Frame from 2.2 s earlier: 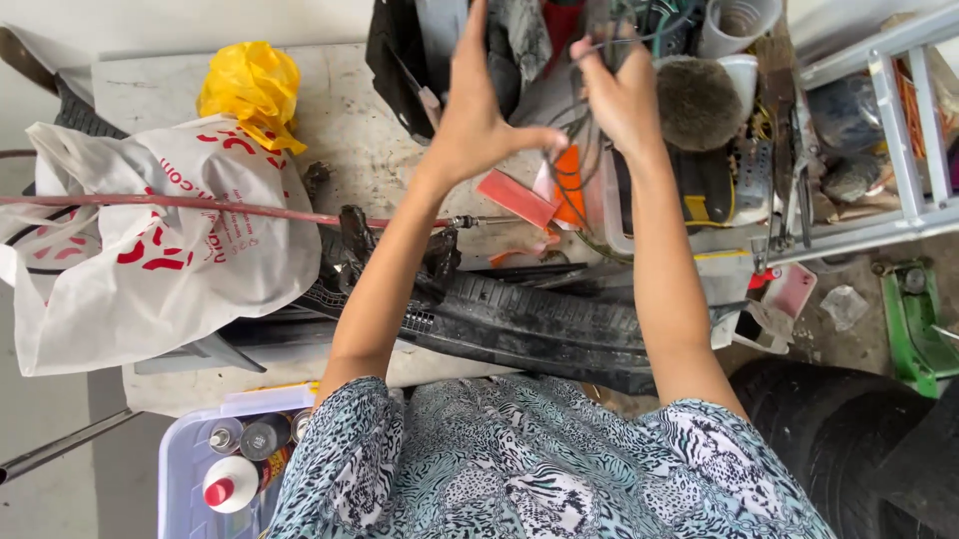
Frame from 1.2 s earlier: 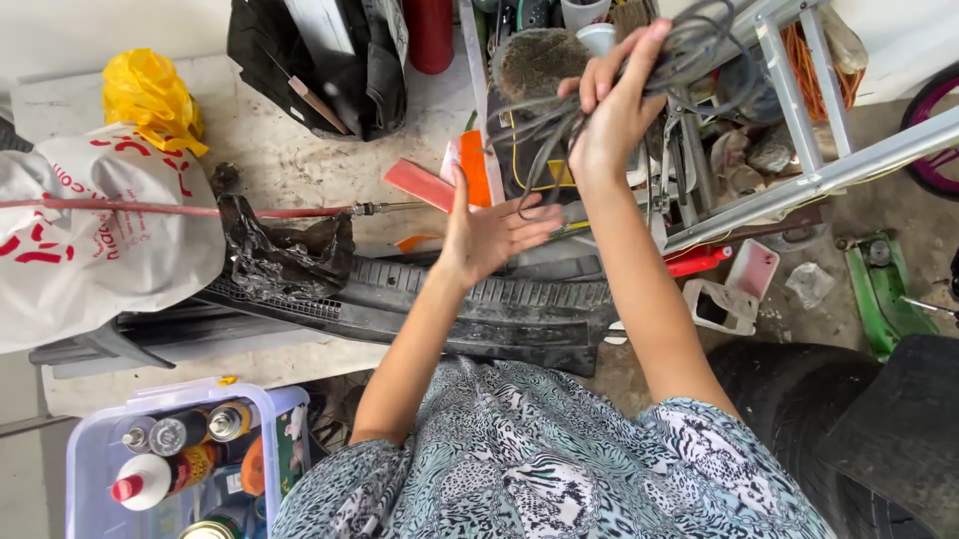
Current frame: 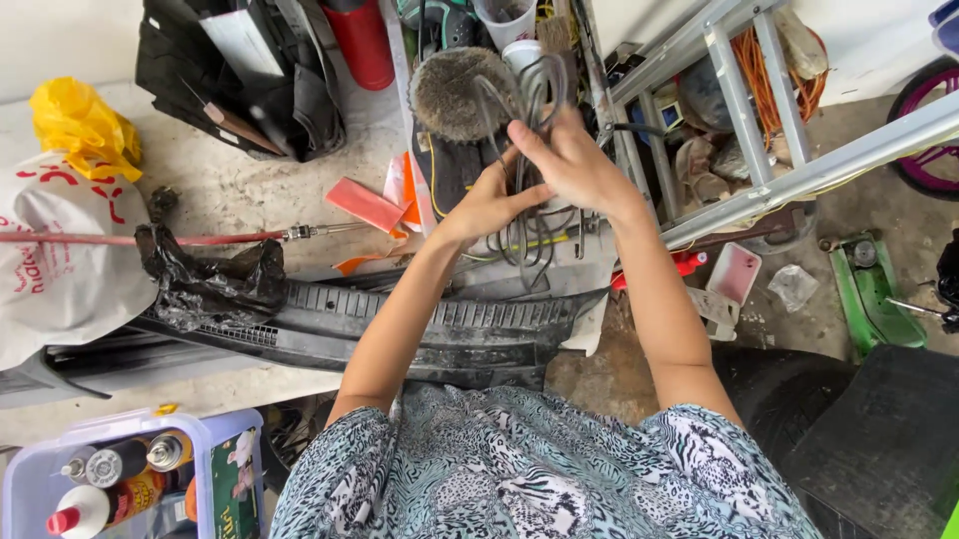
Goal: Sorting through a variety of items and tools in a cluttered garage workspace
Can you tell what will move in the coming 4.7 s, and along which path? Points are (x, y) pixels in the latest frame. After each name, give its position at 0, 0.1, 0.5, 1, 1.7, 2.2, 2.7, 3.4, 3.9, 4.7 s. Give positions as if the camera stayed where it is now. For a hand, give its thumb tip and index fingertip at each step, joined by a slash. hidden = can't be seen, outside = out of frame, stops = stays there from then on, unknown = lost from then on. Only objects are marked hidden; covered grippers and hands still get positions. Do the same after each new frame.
coiled dark grey cable: (529, 165) (526, 169) (539, 97) (597, 127) (602, 137) (598, 127) stops
worn brown paintbrush: (557, 52) (557, 52) (594, 58) (610, 44) (601, 40) (599, 27) (555, 49) stops
red and orange plastic strips: (382, 202) (382, 202) (382, 202) (382, 202) (382, 202) (382, 202) (376, 168) (395, 167) (375, 134) (306, 170)
black plastic bag: (213, 281) (213, 281) (213, 281) (213, 281) (213, 281) (213, 281) (213, 281) (213, 281) (213, 281) (249, 269)
left hand: (548, 190)/(537, 144) (545, 173)/(548, 153) (559, 85)/(556, 84) (606, 101)/(539, 76) (632, 156)/(599, 111) (452, 178)/(441, 158) (390, 210)/(386, 205) (391, 206)/(389, 188) (379, 200)/(335, 174) (226, 197)/(180, 208)
right hand: (514, 137)/(520, 141) (550, 95)/(548, 106) (590, 106)/(600, 91) (615, 76)/(614, 56) (608, 76)/(615, 56) (595, 70)/(621, 35) (377, 205)/(373, 199) (418, 190)/(407, 155) (384, 147)/(389, 138) (313, 204)/(311, 174)

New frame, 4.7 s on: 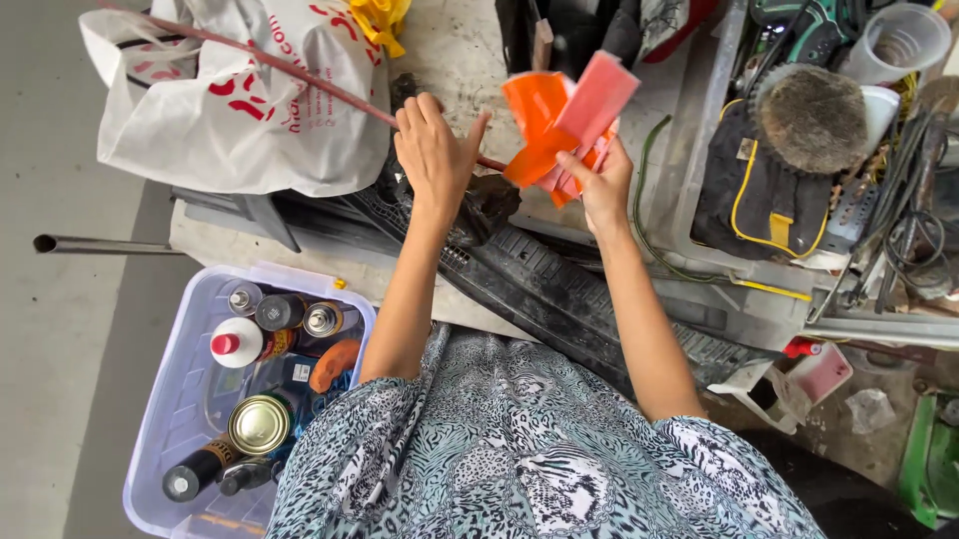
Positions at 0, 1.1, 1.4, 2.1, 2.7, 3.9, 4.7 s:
red and orange plastic strips: (566, 123) (447, 206) (464, 207) (506, 211) hidden hidden (785, 130)
black plastic bag: (457, 195) (426, 199) (456, 202) (487, 190) (545, 169) (518, 171) (709, 138)
green cord: (641, 225) (641, 225) (641, 225) (637, 205) (870, 282) (886, 204) (886, 204)
left hand: (481, 116)/(438, 108) (388, 156)/(383, 172) (443, 203)/(433, 212) (507, 159)/(500, 154) (643, 190)/(660, 147) (551, 204)/(521, 106) (611, 183)/(608, 130)
right hand: (553, 159)/(567, 128) (463, 221)/(457, 207) (470, 210)/(468, 215) (629, 235)/(640, 224) (936, 233)/(913, 224) (773, 156)/(778, 150) (705, 177)/(747, 173)

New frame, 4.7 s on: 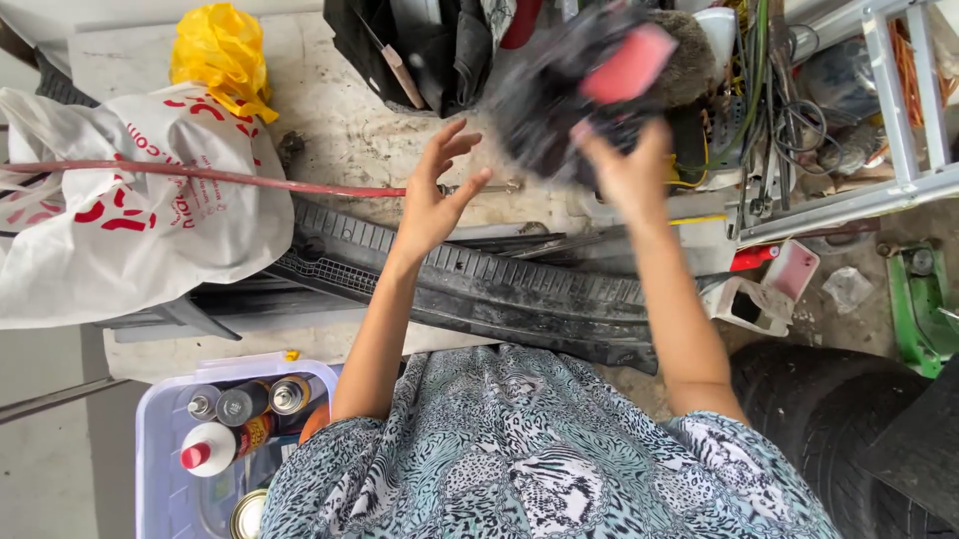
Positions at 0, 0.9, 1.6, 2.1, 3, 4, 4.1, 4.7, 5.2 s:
red and orange plastic strips: (626, 66) (664, 11) stops
black plastic bag: (577, 93) (722, 27) stops
red air hose: (202, 174) (208, 181) (263, 94) (170, 250) (136, 294) (113, 291) stops
white tote bag with red print: (142, 202) (142, 202) (142, 202) (142, 202) (144, 209) (244, 193) (232, 195) (223, 124) (338, 174)
left hand: (487, 172)/(465, 123) (385, 232)/(379, 220) (344, 246)/(340, 235) (246, 263)/(177, 292) (204, 173)/(208, 178) (193, 238)/(198, 253) (160, 227)/(161, 268) (193, 200)/(195, 200) (392, 242)/(398, 241)
right hand: (580, 133)/(622, 114) (436, 187)/(438, 167) (334, 130)/(357, 141) (352, 238)/(348, 228) (367, 248)/(356, 234) (313, 140)/(314, 146) (300, 144)/(300, 152) outside/(264, 4) (425, 51)/(404, 47)

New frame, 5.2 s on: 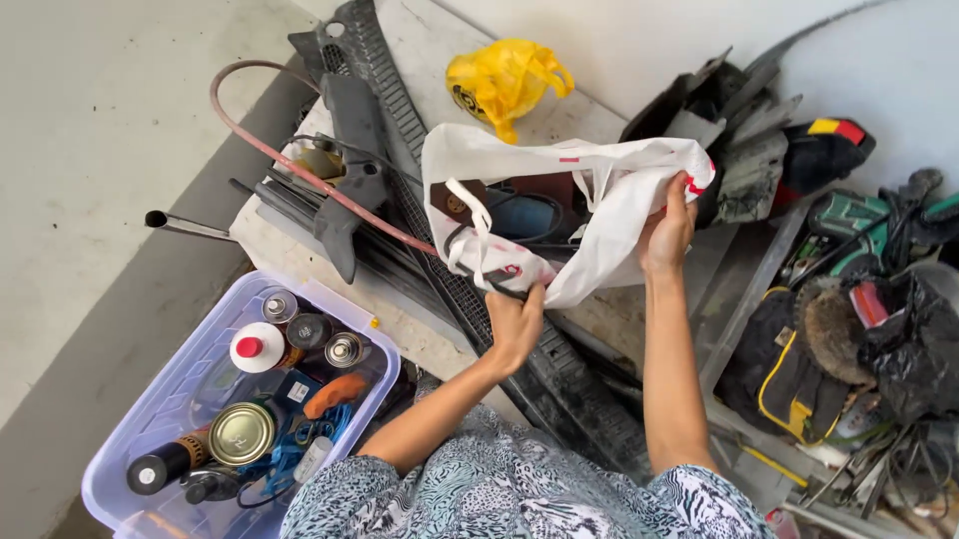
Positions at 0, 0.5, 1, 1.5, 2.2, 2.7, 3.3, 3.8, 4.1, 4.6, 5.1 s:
white tote bag with red print: (554, 210) (574, 247) (597, 252) (582, 228) (597, 231) (565, 244) (590, 263) (588, 261) (588, 275) (628, 326) (655, 347)
left hand: (536, 283)/(539, 284) (542, 327)/(534, 328) (558, 278)/(554, 217) (543, 113)/(529, 114) (532, 156)/(518, 142) (451, 192)/(450, 181) (493, 215)/(494, 202) (563, 206)/(619, 180) (641, 241)/(687, 260) (709, 259)/(715, 241) (558, 337)/(594, 267)
right hand: (687, 175)/(666, 157) (696, 238)/(681, 232) (587, 259)/(581, 250) (581, 220)/(603, 189) (546, 249)/(558, 216) (550, 251)/(561, 195) (563, 257)/(575, 227) (572, 349)/(573, 332) (625, 347)/(654, 357) (761, 369)/(761, 384) (697, 392)/(690, 385)

